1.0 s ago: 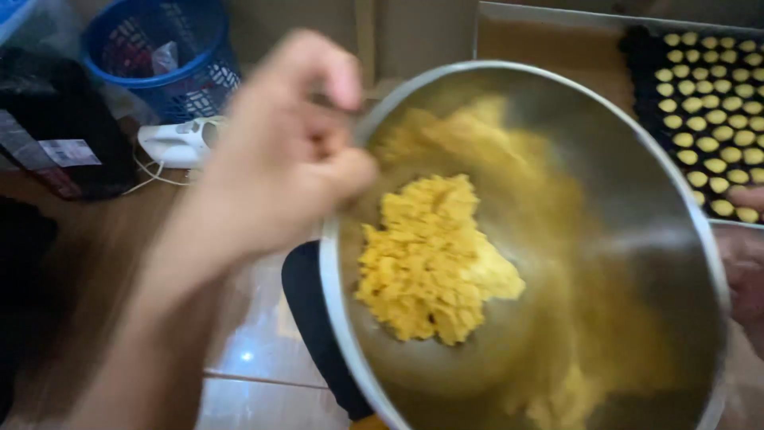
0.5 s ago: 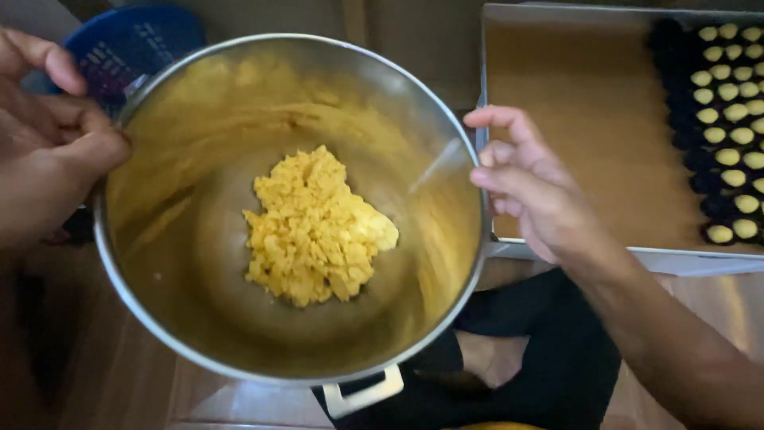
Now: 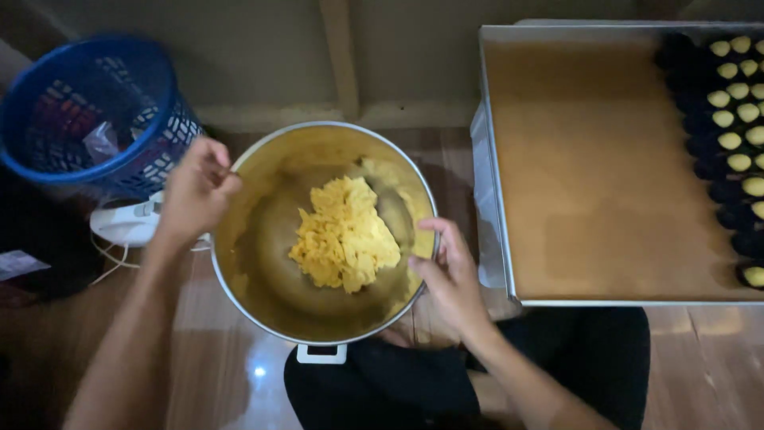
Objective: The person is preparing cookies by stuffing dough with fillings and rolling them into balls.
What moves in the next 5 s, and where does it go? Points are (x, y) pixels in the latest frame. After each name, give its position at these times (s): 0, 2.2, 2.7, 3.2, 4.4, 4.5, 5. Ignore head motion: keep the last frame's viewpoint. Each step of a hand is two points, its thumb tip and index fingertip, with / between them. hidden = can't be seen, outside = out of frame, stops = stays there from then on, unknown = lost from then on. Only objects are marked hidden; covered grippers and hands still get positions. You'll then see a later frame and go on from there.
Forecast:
large steel pot with yellow dough: (325, 233) (293, 194) (293, 194) (364, 247) (391, 285) (389, 278) (391, 291)
plastic tub of brown filling balls: hidden outside outside (635, 384) (638, 347) stops
right hand: (411, 263)/(418, 227) outside outside (650, 412)/(642, 411) (552, 338)/(538, 335) (530, 322)/(514, 319) (509, 311)/(507, 292)

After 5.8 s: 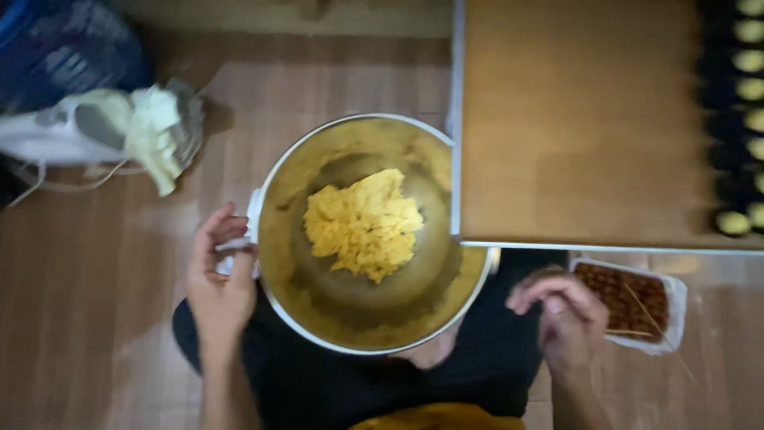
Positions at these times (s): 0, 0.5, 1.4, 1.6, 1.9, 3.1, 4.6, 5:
left hand: (245, 247)/(227, 209) (296, 200)/(271, 149) (242, 251)/(211, 222) (239, 253)/(206, 225) (239, 256)/(207, 226) (349, 273)/(345, 242) (323, 222)/(355, 186) (313, 207)/(348, 173)
right hand: (553, 298)/(531, 291) (526, 329)/(511, 312) (349, 265)/(345, 249) (334, 203)/(337, 208) (316, 202)/(325, 209) (381, 260)/(369, 246) (366, 270)/(362, 245) (383, 283)/(351, 261)

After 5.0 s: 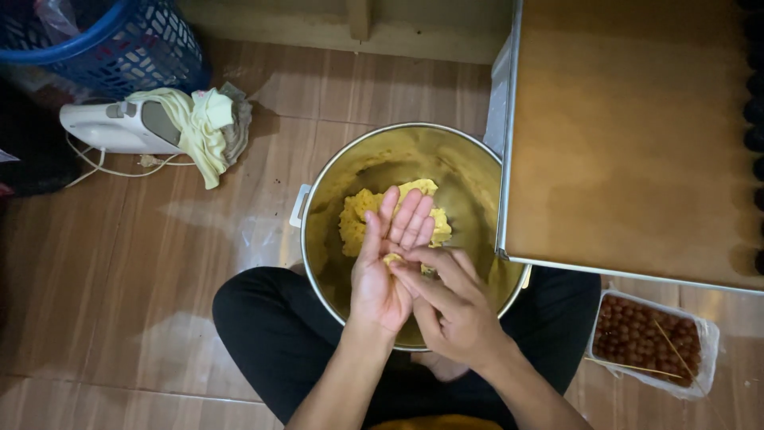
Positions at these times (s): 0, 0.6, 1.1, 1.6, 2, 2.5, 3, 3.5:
small piece of yellow dough: (393, 260) (408, 275) hidden hidden hidden hidden hidden hidden
left hand: (365, 213)/(396, 187) (376, 227)/(402, 188) (471, 336)/(462, 234) (473, 337)/(467, 237) (463, 370)/(479, 280) (453, 368)/(489, 310) (302, 274)/(380, 196) (346, 256)/(368, 179)
right hand: (423, 291)/(399, 266) (421, 271)/(435, 209) (493, 222)/(421, 188) (458, 254)/(411, 217) (433, 235)/(370, 229) (426, 239)/(371, 226) (459, 244)/(449, 162) (445, 262)/(427, 176)

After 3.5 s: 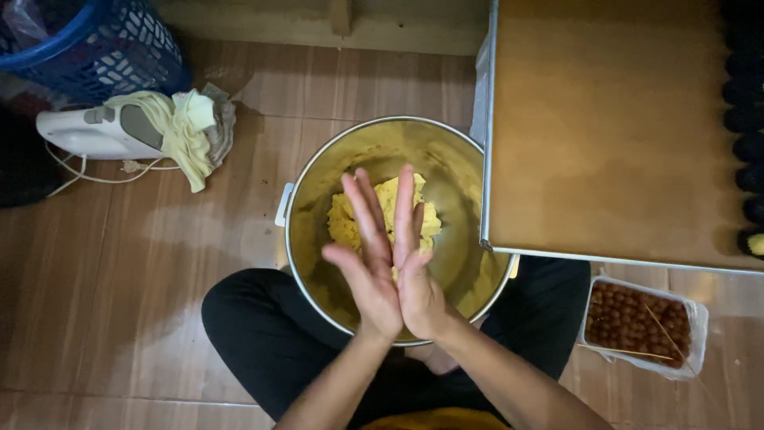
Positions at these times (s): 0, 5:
left hand: (330, 257)/(353, 177) (521, 365)/(549, 319)

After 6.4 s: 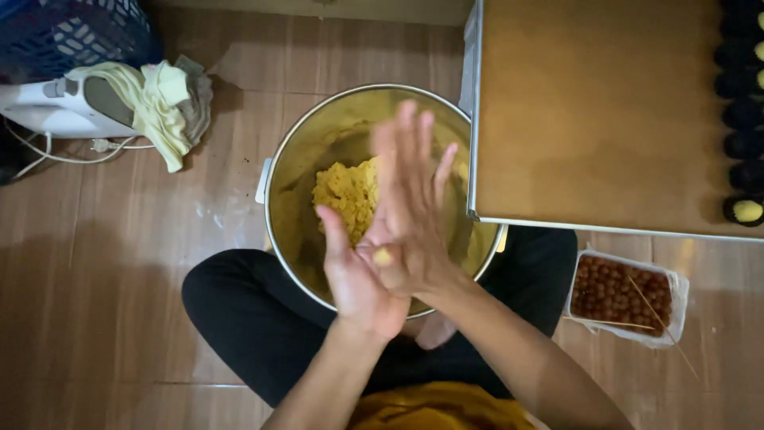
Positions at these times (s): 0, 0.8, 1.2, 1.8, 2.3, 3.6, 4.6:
small piece of yellow dough: (385, 274) (372, 250) (388, 285) (349, 268) (330, 242) (333, 254) (384, 277)
thin wooden skewer: (664, 328) (664, 328) (664, 328) (664, 328) (664, 328) (687, 325) (467, 298)
left hand: (317, 208)/(399, 181) (299, 187)/(390, 156) (319, 211)/(401, 183) (273, 207)/(380, 176) (291, 190)/(346, 166) (304, 205)/(342, 181) (391, 265)/(398, 187)
right hand: (383, 215)/(416, 110) (387, 249)/(406, 135) (386, 207)/(409, 118) (341, 248)/(345, 154) (644, 308)/(650, 294) (673, 307)/(671, 303) (454, 297)/(451, 289)

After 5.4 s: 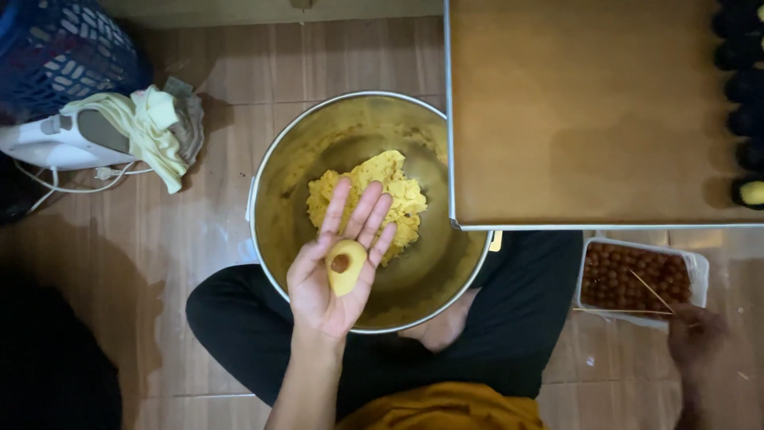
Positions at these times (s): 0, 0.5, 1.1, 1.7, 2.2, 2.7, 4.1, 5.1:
small piece of yellow dough: (345, 268) (351, 273) (349, 270) (342, 271) (335, 265) (340, 263) (339, 271) (353, 248)
thin wooden skewer: (680, 315) (641, 318) stops
small brown filling ball: (340, 263) (348, 275) (357, 277) (350, 274) hidden hidden hidden hidden
left hand: (336, 243)/(347, 181) (302, 235)/(342, 177) (266, 298)/(289, 191) (255, 240)/(333, 175) (284, 218)/(343, 173) (276, 218)/(337, 168) (265, 226)/(330, 182) (273, 228)/(332, 185)
right hand: (677, 311)/(678, 310) (518, 297)/(520, 280) (375, 272)/(364, 237) (361, 280)/(358, 249) (360, 274)/(342, 253) (359, 266)/(343, 239) (352, 283)/(342, 254) (361, 254)/(361, 221)

